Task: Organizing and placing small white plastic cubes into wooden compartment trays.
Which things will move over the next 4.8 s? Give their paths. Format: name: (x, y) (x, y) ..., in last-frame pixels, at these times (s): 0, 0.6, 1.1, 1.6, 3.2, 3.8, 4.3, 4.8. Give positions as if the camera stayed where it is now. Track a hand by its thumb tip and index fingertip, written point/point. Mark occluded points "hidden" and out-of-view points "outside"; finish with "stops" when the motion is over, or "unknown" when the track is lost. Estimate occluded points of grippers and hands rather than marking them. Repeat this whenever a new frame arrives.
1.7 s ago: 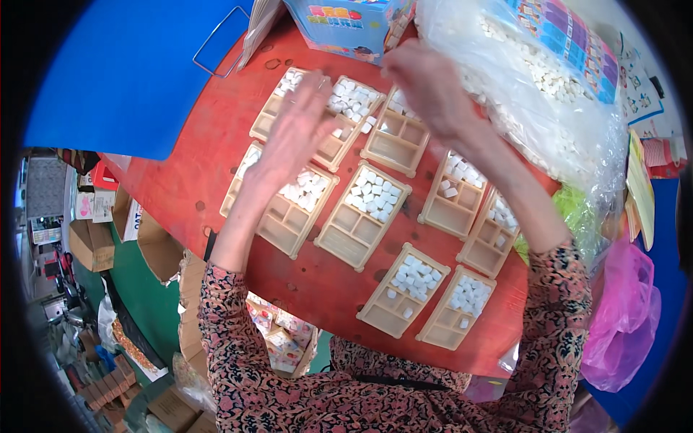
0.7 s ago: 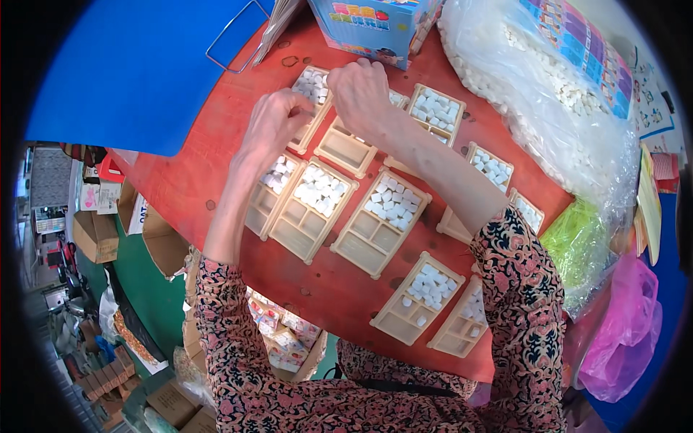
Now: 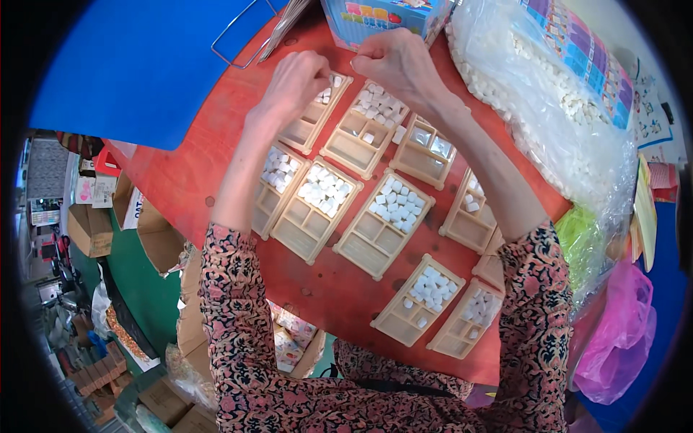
left hand: (324, 81)/(322, 78) (331, 82)/(330, 79) (346, 117)/(334, 77) (348, 125)/(337, 77) (324, 211)/(320, 151) (337, 240)/(322, 175) unknown
right hand: (364, 60)/(369, 59) (533, 23)/(534, 32) (588, 54)/(594, 54) (438, 111)/(438, 96) (432, 150)/(431, 146) (416, 171)/(415, 165) (331, 194)/(330, 186) (336, 184)/(338, 177)

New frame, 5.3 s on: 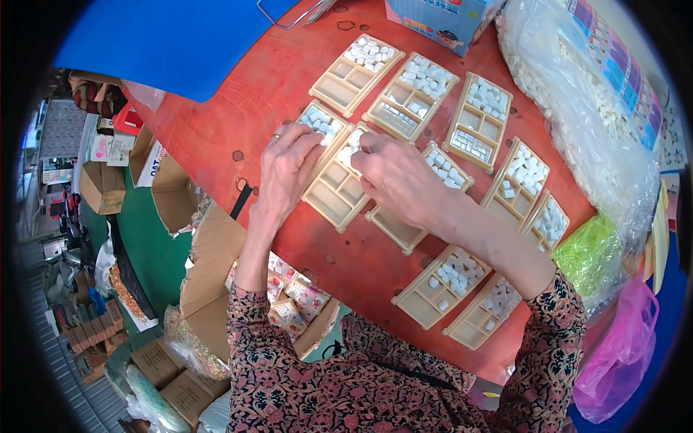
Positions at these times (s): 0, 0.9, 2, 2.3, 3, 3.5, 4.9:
handful of small white cubes: hidden (374, 149) (386, 141) (395, 143) (401, 141) (394, 151) (397, 154)
left hand: (318, 148)/(319, 135) (328, 144)/(333, 130) (349, 158)/(352, 148) (340, 152)/(345, 142) (345, 168)/(355, 160) (364, 186)/(363, 174) (358, 182)/(362, 173)
right hand: (368, 180)/(366, 169) (383, 151)/(379, 146) (378, 146)/(387, 140) (395, 150)/(395, 144) (394, 149)/(395, 152) (388, 158)/(392, 154) (388, 160)/(393, 159)

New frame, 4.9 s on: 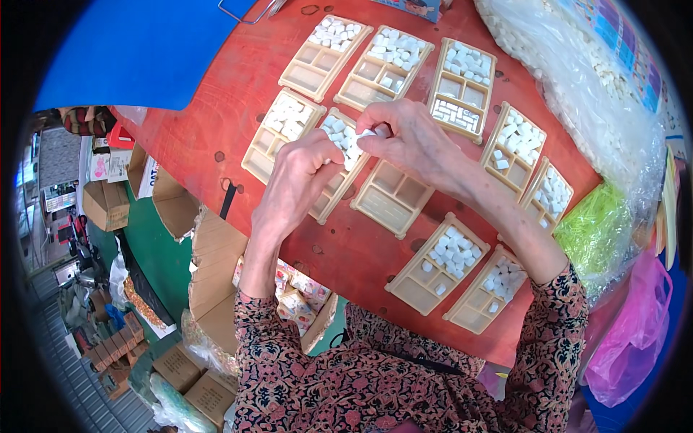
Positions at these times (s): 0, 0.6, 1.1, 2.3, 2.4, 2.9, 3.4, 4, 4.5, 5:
wooden compartment tray with white cubes: (335, 169) (335, 169) (335, 169) (335, 169) (335, 169) (335, 169) (337, 191) stops
handful of small white cubes: (374, 133) (371, 127) (375, 123) (359, 142) (360, 141) (361, 140) stops
left hand: (338, 167)/(340, 157) (336, 167)/(333, 164) (332, 133)/(330, 128) (329, 175)/(324, 167) (338, 180)/(335, 169) (334, 172)/(334, 166) (342, 178)/(340, 172) (344, 178)/(341, 173) (348, 179)/(344, 173) (351, 186)/(350, 177)
right hand: (364, 141)/(370, 139) (362, 133)/(364, 132) (368, 132)/(370, 129) (354, 148)/(356, 141) stops

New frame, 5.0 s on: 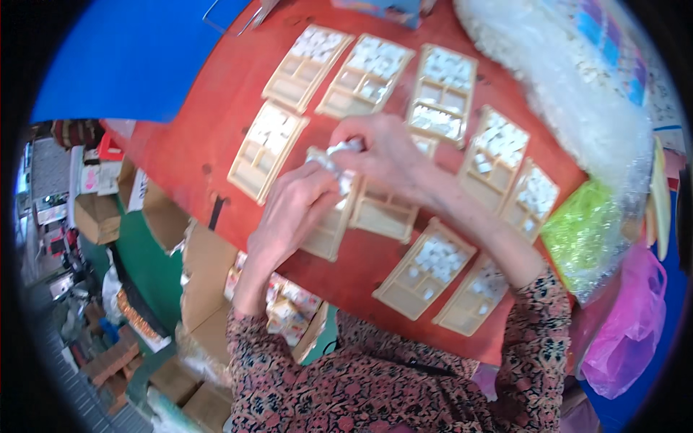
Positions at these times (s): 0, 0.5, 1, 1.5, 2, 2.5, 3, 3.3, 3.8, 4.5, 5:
handful of small white cubes: (345, 147) (359, 169) (442, 125) hidden hidden hidden hidden hidden hidden hidden hidden
left hand: (335, 196)/(334, 188) (334, 145)/(364, 150) (431, 73)/(470, 90) outside/(475, 2) (363, 101)/(355, 97) (372, 96)/(363, 93) (351, 59)/(347, 59) (354, 65)/(350, 64) (344, 63)/(343, 61) (378, 86)/(367, 85) (370, 82)/(358, 88)
right hand: (339, 156)/(341, 151) (365, 173)/(363, 167) (449, 120)/(438, 104) (606, 73)/(612, 63) (397, 80)/(391, 73) (385, 71)/(384, 66) (381, 67)/(379, 51) (362, 101)/(369, 58) (398, 72)/(391, 62) (393, 73)/(391, 68) (402, 50)/(403, 46)

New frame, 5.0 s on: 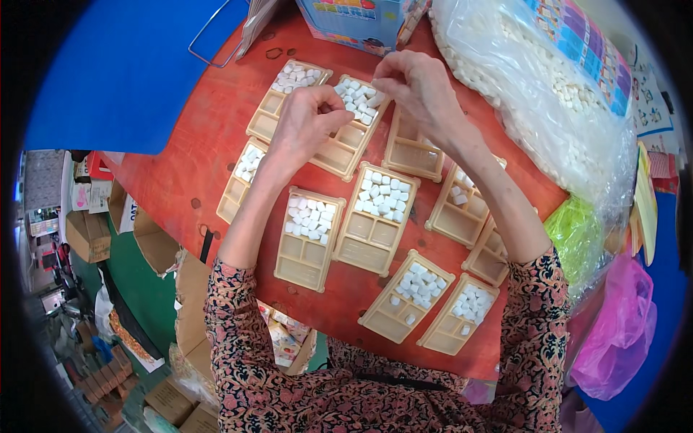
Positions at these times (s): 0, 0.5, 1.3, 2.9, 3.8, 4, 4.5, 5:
left hand: (350, 115)/(338, 121) (343, 110)/(334, 112) (361, 118)/(354, 119) (356, 120)/(351, 118) (333, 111)/(331, 103) (336, 110)/(335, 105) (329, 104)/(327, 106) (329, 108)/(330, 108)
right hand: (381, 81)/(383, 76) (384, 85)/(386, 79) (394, 94)/(388, 91) (395, 126)/(382, 116) (393, 101)/(383, 86) (381, 111)/(360, 97) (388, 109)/(369, 99) (368, 103)/(366, 97)

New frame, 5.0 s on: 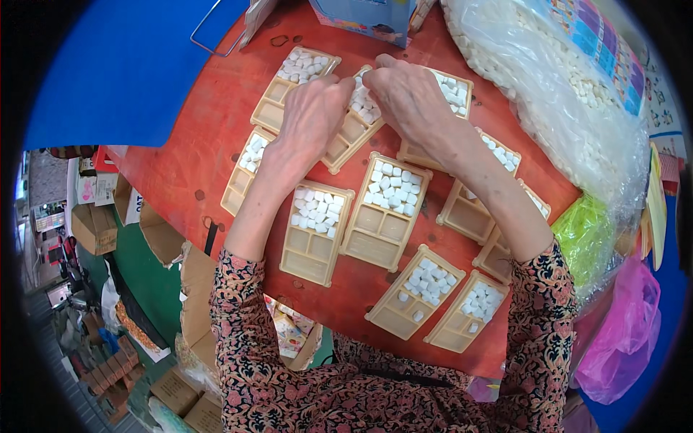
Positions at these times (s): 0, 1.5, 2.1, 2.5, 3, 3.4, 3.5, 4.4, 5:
left hand: (338, 96)/(339, 96) (347, 89)/(342, 90) (351, 88)/(342, 92) (342, 84)/(342, 83) (340, 88)/(340, 90) (359, 93)/(356, 92) (360, 92)/(357, 92) (359, 96)/(357, 93) (351, 95)/(345, 99)
right hand: (379, 92)/(377, 85) (439, 24)/(438, 31) (607, 43)/(609, 41) (582, 56)/(588, 53) (510, 24)/(502, 16) (447, 49)/(440, 35) (429, 63)/(422, 50) (375, 91)/(373, 86) (380, 91)/(376, 88)

